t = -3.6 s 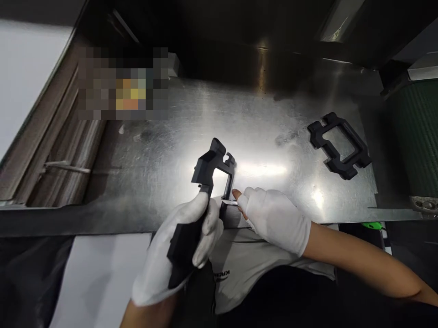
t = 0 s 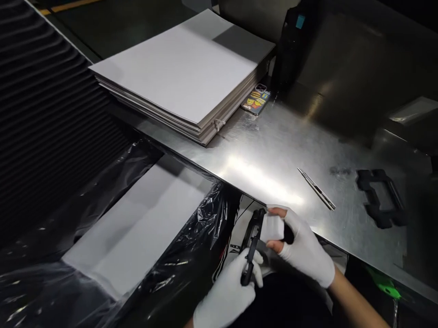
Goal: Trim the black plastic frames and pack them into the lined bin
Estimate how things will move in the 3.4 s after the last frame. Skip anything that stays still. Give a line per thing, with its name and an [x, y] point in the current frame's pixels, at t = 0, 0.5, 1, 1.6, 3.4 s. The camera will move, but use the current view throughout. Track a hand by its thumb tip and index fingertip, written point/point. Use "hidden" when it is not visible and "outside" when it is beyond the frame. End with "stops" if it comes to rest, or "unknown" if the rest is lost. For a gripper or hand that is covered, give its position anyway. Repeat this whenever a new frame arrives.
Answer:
black plastic frame: [253, 246] [264, 251] [267, 252] [266, 257] [262, 247]
small white block: [272, 228] [294, 243] [300, 239] [295, 263] [273, 272]
left hand: [247, 294]/[257, 278] [273, 289]/[275, 280] [274, 293]/[279, 287] [270, 296]/[276, 288] [265, 282]/[266, 277]
right hand: [269, 241]/[268, 214] [293, 253]/[297, 225] [297, 256]/[303, 224] [298, 262]/[297, 231] [275, 281]/[262, 250]

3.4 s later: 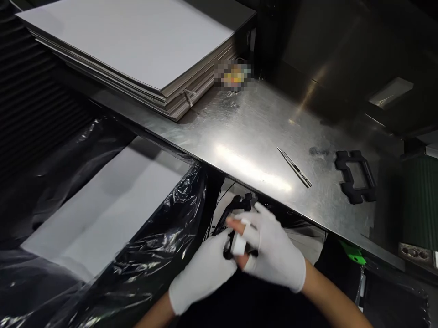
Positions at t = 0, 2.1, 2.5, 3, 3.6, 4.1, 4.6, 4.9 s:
black plastic frame: [238, 226] [146, 179] [133, 162] [124, 159] [132, 161] stops
black plastic frame: [355, 177] [355, 177] [355, 177] [355, 177] [353, 175] [314, 176] [271, 210] [247, 228]
utility knife: [295, 169] [295, 169] [295, 169] [295, 169] [295, 169] [295, 169] [297, 166] [261, 248]
small white block: [239, 243] [283, 211] [255, 163] [224, 110] [221, 97] stops
left hand: [237, 256]/[239, 252] [152, 186]/[144, 186] [148, 170]/[138, 159] [149, 162]/[145, 161] [242, 128]/[243, 124] [261, 157]/[256, 153] unknown
right hand: [243, 253]/[225, 221] [276, 217]/[281, 196] unknown

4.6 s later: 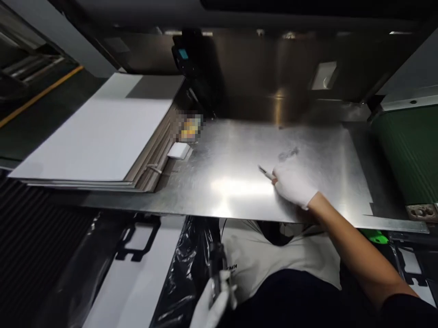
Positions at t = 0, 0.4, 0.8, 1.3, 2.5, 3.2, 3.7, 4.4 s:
black plastic frame: [257, 234] [250, 260] [256, 261] [262, 259] [250, 269] [250, 269] [213, 251] [267, 188]
utility knife: [271, 178] [268, 275] [264, 283] [267, 282] [277, 292] [277, 288] [311, 262] [269, 208]
right hand: [276, 179]/[275, 180] [268, 274]/[275, 290] [264, 280]/[272, 291] [268, 279]/[271, 289] [277, 292]/[284, 301] [277, 289]/[285, 304] [312, 260]/[315, 283] [272, 208]/[270, 206]

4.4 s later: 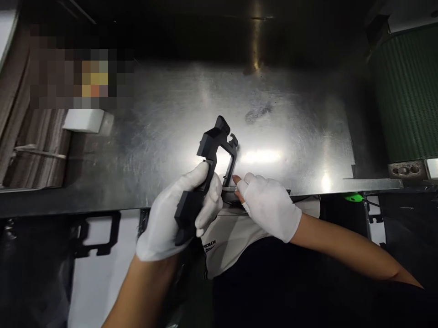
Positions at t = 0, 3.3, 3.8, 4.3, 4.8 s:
utility knife: [237, 190] [270, 163] stops
left hand: [205, 163]/[216, 200] outside outside outside outside

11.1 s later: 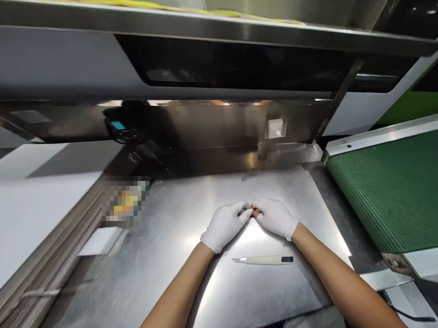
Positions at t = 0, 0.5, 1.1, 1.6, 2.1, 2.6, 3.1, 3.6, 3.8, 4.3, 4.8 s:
left hand: [249, 210]/[249, 215] [249, 208]/[249, 215] [250, 208]/[251, 214] [249, 207]/[250, 216] [249, 208]/[247, 218] [248, 208]/[247, 218] [249, 207]/[248, 217] [248, 207]/[246, 218] [249, 206]/[246, 219] [242, 202]/[243, 208] [219, 193]/[222, 192]
right hand: [252, 211]/[252, 213] [252, 211]/[251, 214] [251, 211]/[252, 214] [250, 208]/[254, 215] [252, 209]/[254, 216] [253, 208]/[254, 216] [251, 209]/[254, 216] [250, 209]/[254, 216] [250, 210]/[254, 217] [251, 210]/[253, 217] [220, 245]/[225, 247]

